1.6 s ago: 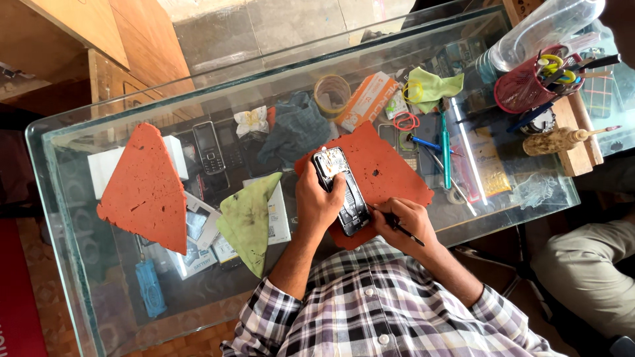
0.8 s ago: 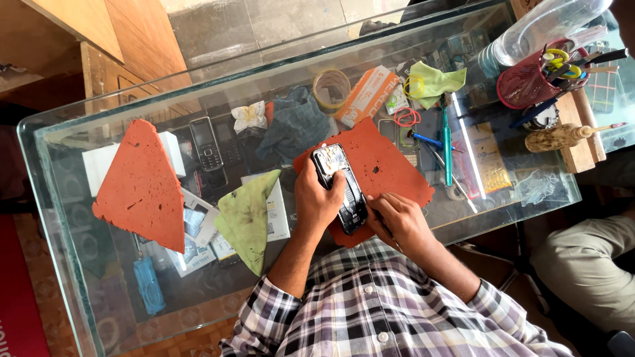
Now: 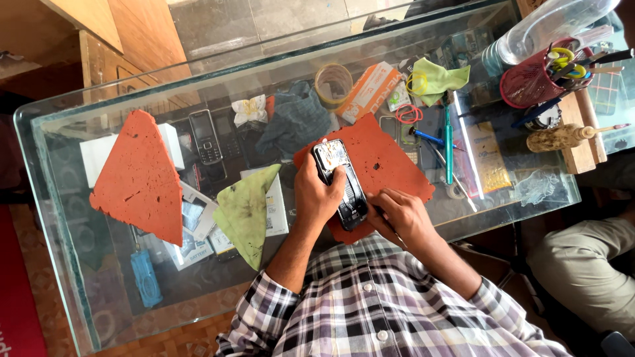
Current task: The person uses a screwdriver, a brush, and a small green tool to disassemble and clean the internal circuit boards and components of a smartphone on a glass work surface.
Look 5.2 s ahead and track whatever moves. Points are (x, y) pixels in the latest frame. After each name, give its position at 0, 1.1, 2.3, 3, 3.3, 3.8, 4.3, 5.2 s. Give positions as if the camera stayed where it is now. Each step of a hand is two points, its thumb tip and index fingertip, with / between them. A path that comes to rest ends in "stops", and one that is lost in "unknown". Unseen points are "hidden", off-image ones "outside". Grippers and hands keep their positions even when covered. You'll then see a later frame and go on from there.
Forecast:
thin black precision tool: (387, 223) (395, 232) (384, 189) (363, 144) (373, 158) (358, 161) (358, 159) (354, 156)
right hand: (369, 214)/(373, 208) (377, 221)/(378, 219) (363, 182)/(371, 184) (356, 163)/(360, 162) (350, 156)/(346, 147) (332, 159)/(329, 150) stops

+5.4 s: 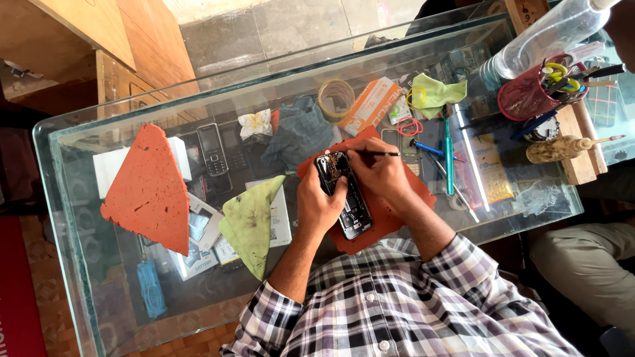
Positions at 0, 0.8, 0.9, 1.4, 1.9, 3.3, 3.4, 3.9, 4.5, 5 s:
opened smartphone: (344, 194) (345, 193) (343, 192) (344, 196) (344, 199) (330, 185) (330, 186) (342, 200) stops
thin black precision tool: (373, 153) (394, 210) (392, 191) (361, 157) (355, 164) (411, 213) (411, 219) (402, 210) (396, 200) (399, 203)
left hand: (343, 178)/(329, 152) (342, 175)/(327, 150) (341, 176)/(327, 150) (344, 178)/(329, 154) (343, 178)/(329, 157) (328, 179)/(301, 167) (331, 186)/(301, 169) (348, 202)/(322, 178) stops
right hand: (346, 155)/(348, 152) (380, 219)/(379, 215) (374, 200)/(373, 196) (346, 159)/(345, 153) (332, 166)/(329, 158) (398, 208)/(395, 199) (398, 210)/(398, 200) (382, 192)/(388, 194) (380, 188)/(382, 185) (382, 193)/(384, 191)

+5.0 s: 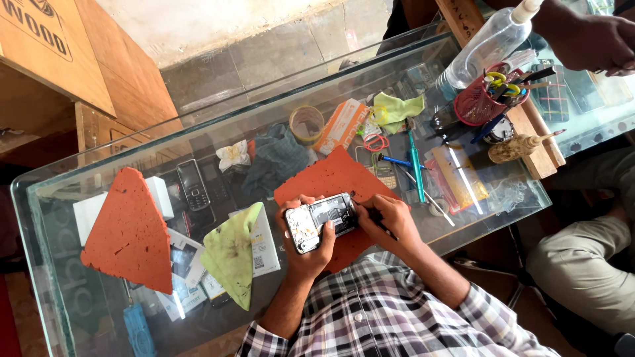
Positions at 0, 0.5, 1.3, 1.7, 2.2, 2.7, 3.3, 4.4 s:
opened smartphone: (321, 222) (322, 223) (310, 208) (326, 213) (331, 221) stops
thin black precision tool: (377, 220) (386, 237) (390, 227) (380, 209) (390, 214) (428, 175) hidden hidden
green toothbrush: (416, 163) (416, 163) (416, 163) (416, 163) (416, 163) (416, 145) (362, 214) (414, 241)
blue screwdriver: (399, 162) (399, 162) (399, 162) (399, 162) (399, 162) (406, 151) (452, 156) (452, 156)
left hand: (330, 224)/(301, 202) (330, 225)/(302, 203) (327, 218)/(287, 206) (310, 224)/(296, 209) (332, 208)/(309, 189) (328, 203)/(305, 186) stops
right hand: (360, 212)/(362, 210) (369, 228)/(375, 228) (373, 214)/(369, 221) (361, 197)/(360, 205) (375, 202)/(374, 194) (421, 162)/(430, 153) (374, 241)/(359, 210) (429, 271)/(405, 236)

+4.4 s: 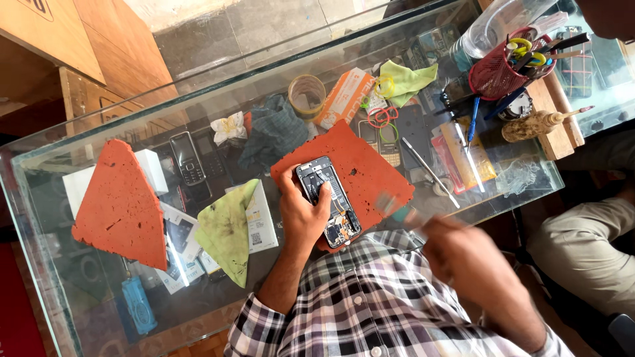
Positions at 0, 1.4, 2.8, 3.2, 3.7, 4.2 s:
thin black precision tool: hidden (384, 198) (352, 180) (370, 201) (394, 241) (395, 248)
green toothbrush: (415, 223) (460, 137) stops
right hand: (430, 254)/(407, 218) (370, 191)/(374, 181) (337, 172)/(342, 169) (354, 192)/(360, 192) (376, 226)/(383, 229) (378, 234)/(384, 235)

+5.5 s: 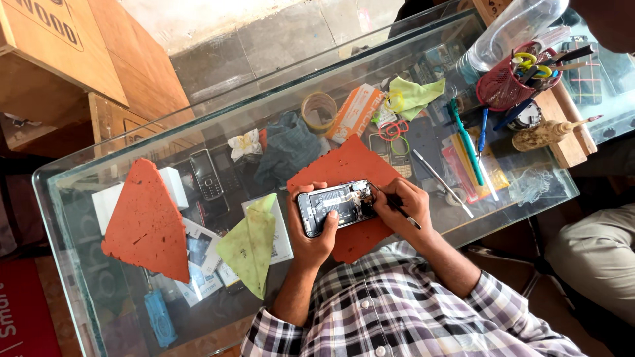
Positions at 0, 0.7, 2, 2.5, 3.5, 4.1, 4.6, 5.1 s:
thin black precision tool: (396, 206) (398, 215) (397, 218) (395, 215) (394, 207) (398, 203) (399, 202) (404, 228)
right hand: (377, 192)/(385, 195) (380, 200)/(389, 201) (380, 201)/(392, 204) (377, 198)/(385, 200) (372, 195)/(376, 193) (374, 191)/(377, 191) (377, 190)/(383, 192) (383, 210)/(394, 215)

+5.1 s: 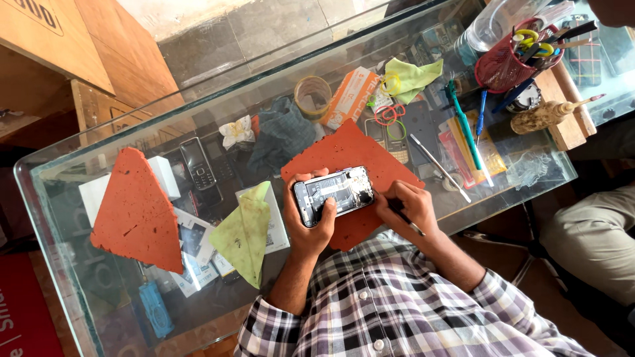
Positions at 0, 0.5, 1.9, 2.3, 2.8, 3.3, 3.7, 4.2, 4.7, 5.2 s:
opened smartphone: (333, 196) (334, 196) (334, 198) (334, 201) (332, 198) (334, 198) (334, 197) (333, 196) (321, 192) (318, 191)
thin black precision tool: (401, 215) (405, 222) (412, 130) stops
green toothbrush: (464, 125) (464, 125) (413, 153) (339, 178) (369, 196) (373, 200) (393, 206) (391, 222) (393, 212) (383, 205)
left hand: (330, 200)/(310, 175) (331, 201)/(311, 176) (328, 181)/(315, 172) (326, 182)/(316, 181) (326, 181)/(317, 179) (327, 180)/(317, 177) (327, 180)/(317, 177) (326, 179)/(315, 177) (312, 180)/(292, 168) (311, 178)/(289, 170)
right hand: (379, 198)/(391, 202) (386, 203)/(398, 210) (411, 163)/(410, 139) (355, 189)/(337, 167) (387, 211)/(362, 185) (390, 213)/(367, 187) (409, 225)/(392, 199) (412, 236)/(395, 213) (405, 228)/(389, 198) (409, 225)/(376, 192)

